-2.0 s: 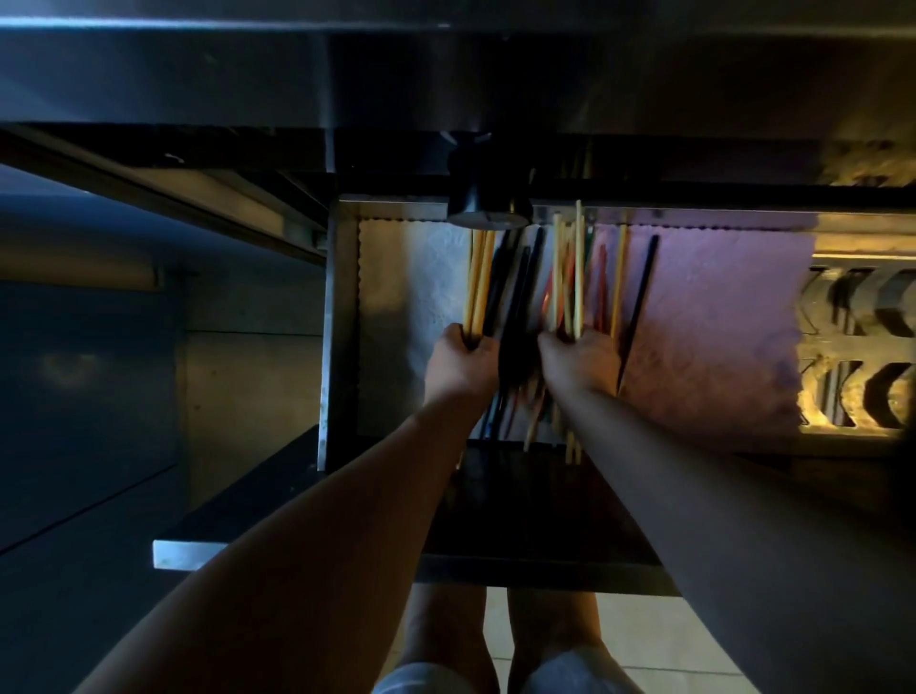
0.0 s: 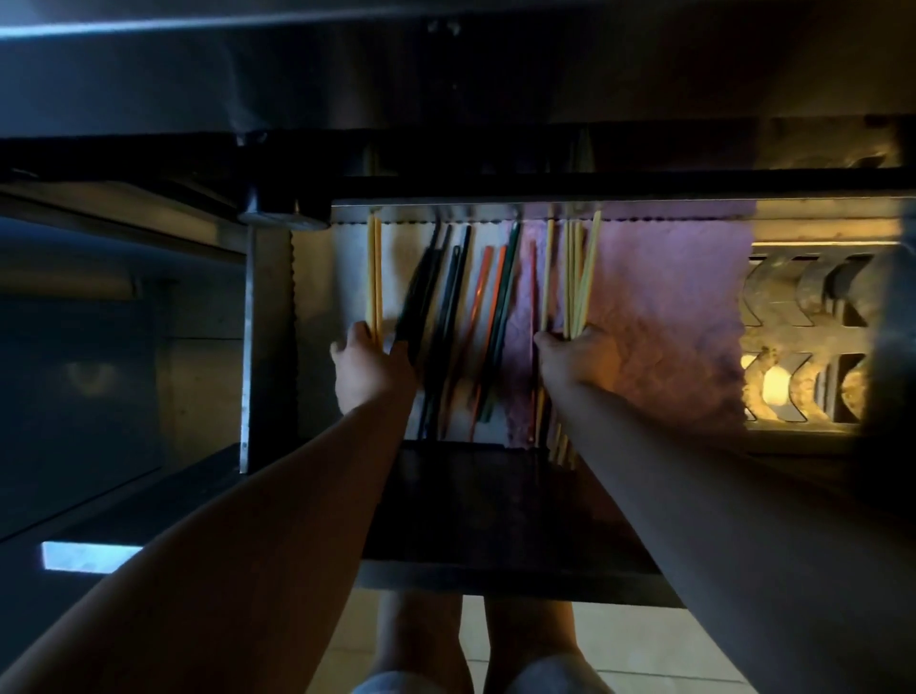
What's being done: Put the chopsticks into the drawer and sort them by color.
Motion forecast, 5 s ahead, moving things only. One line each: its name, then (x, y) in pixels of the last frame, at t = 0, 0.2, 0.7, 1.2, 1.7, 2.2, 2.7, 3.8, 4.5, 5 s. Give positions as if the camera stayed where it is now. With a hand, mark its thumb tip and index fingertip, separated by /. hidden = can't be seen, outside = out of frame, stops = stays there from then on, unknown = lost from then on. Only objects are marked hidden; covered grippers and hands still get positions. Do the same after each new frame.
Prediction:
bunch of tan wooden chopsticks: (376, 332) (392, 336) (429, 341) (471, 338) (399, 345) (353, 340) (345, 337) (328, 328) (322, 327) (316, 326)
bunch of pale bamboo chopsticks: (571, 339) (567, 338) (579, 343) (592, 347) (517, 353) (420, 347) (396, 340) (391, 330) (393, 328) (366, 327)
single pale wooden chopstick: hidden hidden hidden hidden hidden hidden hidden (357, 329) (425, 338) (438, 354)
pair of black chopsticks: (414, 323) (418, 325) (449, 329) (496, 330) (487, 326) stops
dark blue-gray chopsticks: (441, 341) (441, 341) (462, 340) (495, 345) (472, 338) stops
left hand: (396, 337)/(379, 342) (419, 345)/(398, 346) (479, 349)/(438, 346) (501, 344)/(483, 343) (417, 338)/(419, 349) (367, 344)/(363, 329) (356, 343)/(345, 329) (334, 419)/(334, 330) (365, 385)/(385, 318) (375, 390)/(381, 324)
right hand: (536, 328)/(553, 335) (531, 328)/(548, 337) (547, 331)/(548, 348) (560, 331)/(554, 357) (487, 329)/(472, 346) (391, 339)/(390, 329) (370, 335)/(393, 327) (346, 324)/(359, 310) (418, 312)/(421, 314) (436, 333)/(430, 331)

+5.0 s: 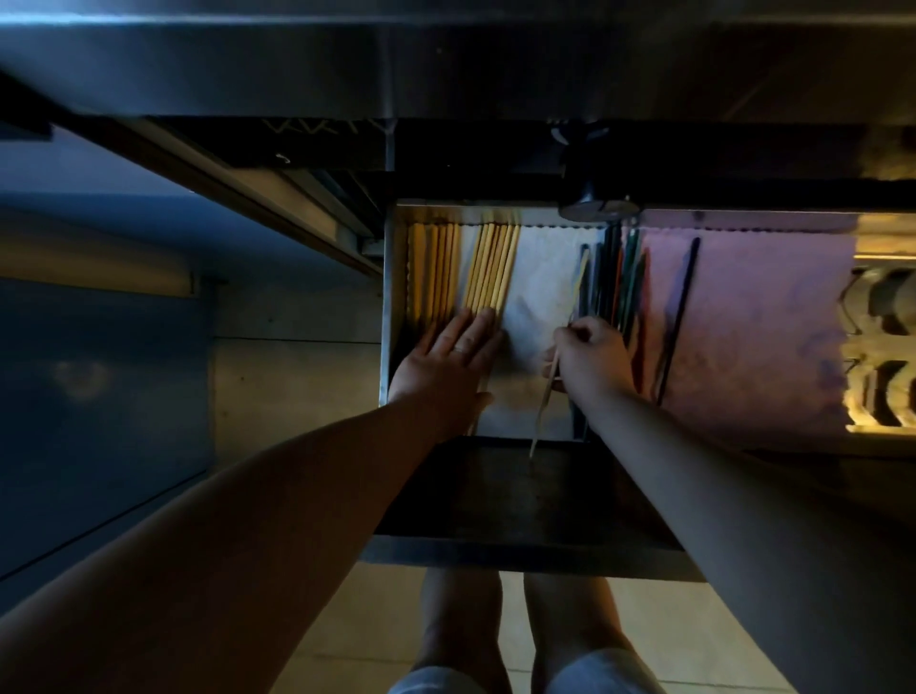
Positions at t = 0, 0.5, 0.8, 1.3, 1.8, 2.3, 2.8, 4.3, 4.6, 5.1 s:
single pale wooden chopstick: (558, 353) (549, 354) (529, 349) (494, 339) stops
pair of black chopsticks: (604, 326) (604, 326) (604, 326) (604, 326) (604, 326) (604, 326) (604, 334) (537, 339) (559, 344) (573, 341)
black chopstick: hidden hidden hidden hidden hidden hidden (612, 334) (642, 325) (709, 337) (713, 328)
black chopstick: (674, 332) (674, 332) (674, 332) (674, 332) (674, 332) (674, 332) (678, 334) (680, 334) (680, 334) (702, 336)
left hand: (492, 387)/(502, 322) (497, 378)/(487, 305) (493, 367)/(469, 298) (466, 378)/(461, 301) (466, 379)/(466, 307) (596, 369)/(582, 337) (604, 346)/(581, 333) (550, 331)/(554, 334) (572, 339)/(577, 345) (596, 346)/(601, 343)
right hand: (558, 333)/(555, 331) (545, 332)/(541, 334) (524, 323)/(523, 322) (500, 332)/(495, 328) (518, 344)/(514, 332) (630, 366)/(616, 341) (644, 366)/(635, 358) (635, 320)/(642, 312) (683, 337)/(705, 336) (689, 325)/(687, 341)

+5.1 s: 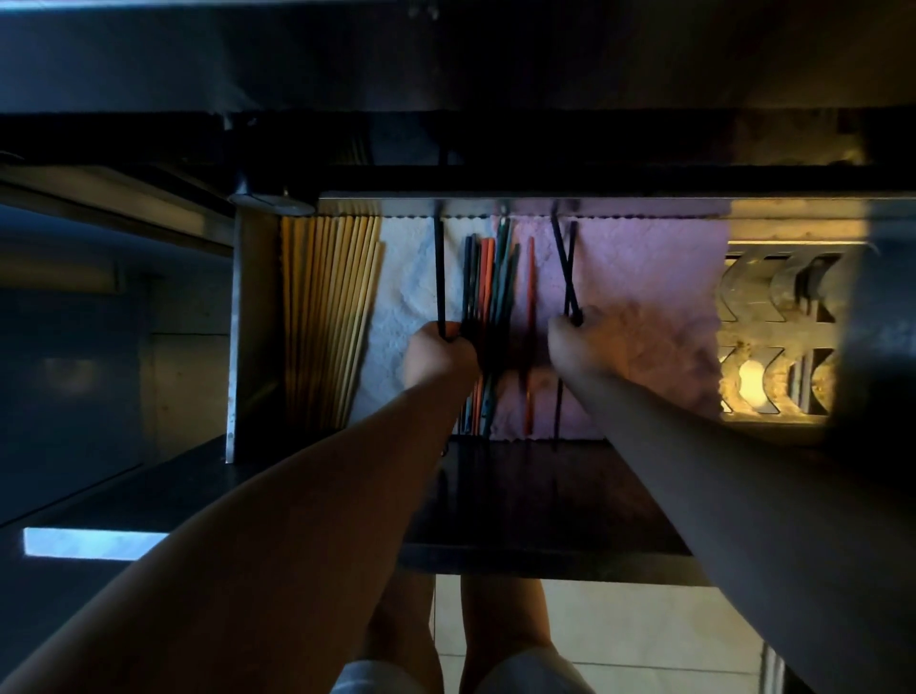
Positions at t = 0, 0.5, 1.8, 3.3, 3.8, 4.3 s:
pair of black chopsticks: (442, 333) (382, 333) (369, 319) stops
black chopstick: (577, 318) (478, 333) (380, 322) stops
black chopstick: (567, 326) (475, 336) (383, 324) stops
left hand: (463, 338)/(472, 335) (387, 333)/(400, 329) (348, 394)/(365, 314) (466, 338)/(450, 336) (462, 334)/(453, 335) (475, 337)/(467, 340)
right hand: (552, 316)/(556, 332) (457, 328)/(458, 341) (395, 317)/(397, 307) (520, 335)/(506, 311) (517, 334)/(504, 308) (520, 339)/(502, 323)

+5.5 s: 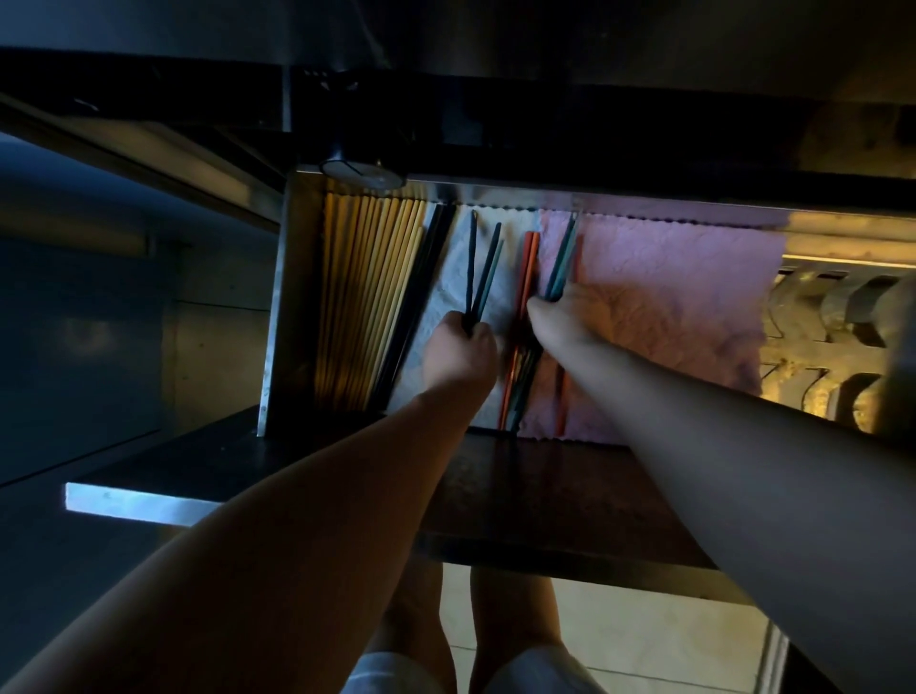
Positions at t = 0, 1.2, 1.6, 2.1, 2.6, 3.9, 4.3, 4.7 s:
dark blue-gray chopsticks: (471, 326) (491, 331) (465, 330) (422, 324) (420, 325) (423, 322) stops
dark green chopsticks: (544, 318) (611, 366) (546, 361) (477, 332) (463, 328) (458, 313) stops
left hand: (479, 323)/(483, 327) (502, 328)/(509, 334) (472, 323)/(482, 332) (427, 340)/(428, 326) (398, 349)/(401, 323) (399, 373)/(442, 318) (395, 369)/(436, 310) (407, 359)/(449, 304)
right hand: (533, 297)/(541, 293) (593, 296)/(593, 305) (529, 287)/(522, 302) (457, 305)/(448, 314) (440, 323)/(439, 321) (470, 297)/(475, 288) (471, 303)/(470, 292) (478, 305)/(478, 295)

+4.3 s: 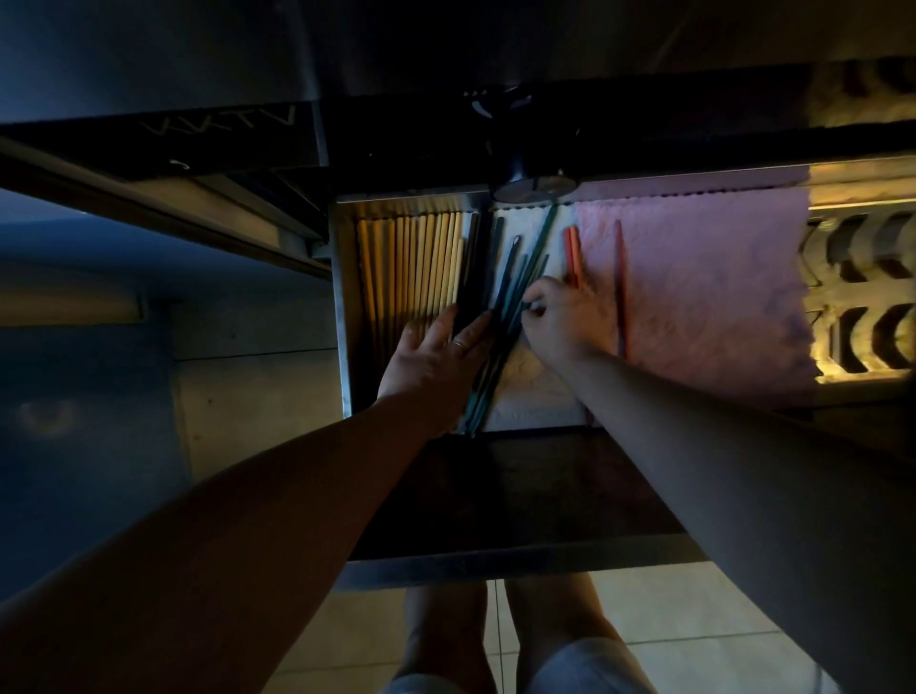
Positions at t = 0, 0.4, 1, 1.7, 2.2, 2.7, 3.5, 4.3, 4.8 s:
dark green chopsticks: (514, 318) (516, 319) (512, 321) (510, 322) (522, 321) (533, 325) (526, 323) (522, 323) (536, 329)
left hand: (461, 385)/(495, 318) (472, 372)/(508, 310) (473, 370)/(502, 302) (466, 373)/(502, 308) (469, 377)/(501, 315) (472, 380)/(507, 333) (469, 371)/(496, 309) (469, 370)/(498, 307) (466, 372)/(499, 322)
right hand: (527, 305)/(523, 295) (536, 306)/(531, 296) (524, 288)/(537, 289) (515, 297)/(523, 304) (533, 288)/(538, 286) (555, 292)/(555, 298) (534, 301)/(568, 254) (543, 283)/(566, 257) (554, 275)/(553, 271)

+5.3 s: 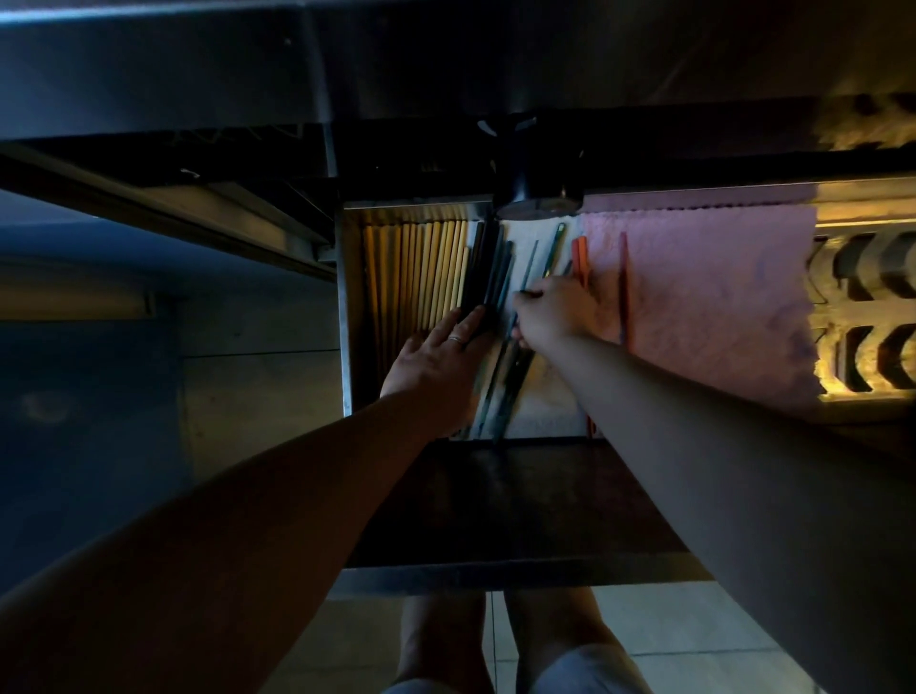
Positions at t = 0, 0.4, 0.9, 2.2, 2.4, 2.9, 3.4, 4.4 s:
dark green chopsticks: (527, 332) (532, 331) (528, 331) (504, 331) stops
red-orange chopstick: (582, 335) (582, 335) (582, 335) (582, 335) (582, 335) (582, 335) (582, 336) (515, 343)
red-orange chopstick: (625, 331) (625, 331) (625, 331) (625, 331) (625, 331) (625, 331) (627, 333) (552, 328)
left hand: (466, 381)/(495, 315) (470, 390)/(513, 325) (474, 389)/(501, 321) (472, 396)/(509, 326) (476, 397)/(503, 326) (518, 389)/(529, 329) (596, 354)/(562, 344) (510, 348)/(494, 344)
right hand: (512, 290)/(512, 301) (542, 319)/(539, 323) (521, 301)/(546, 308) (521, 305)/(503, 301) (526, 307)/(515, 304) (591, 336)/(584, 323) (641, 346)/(645, 331) (557, 328)/(565, 342)

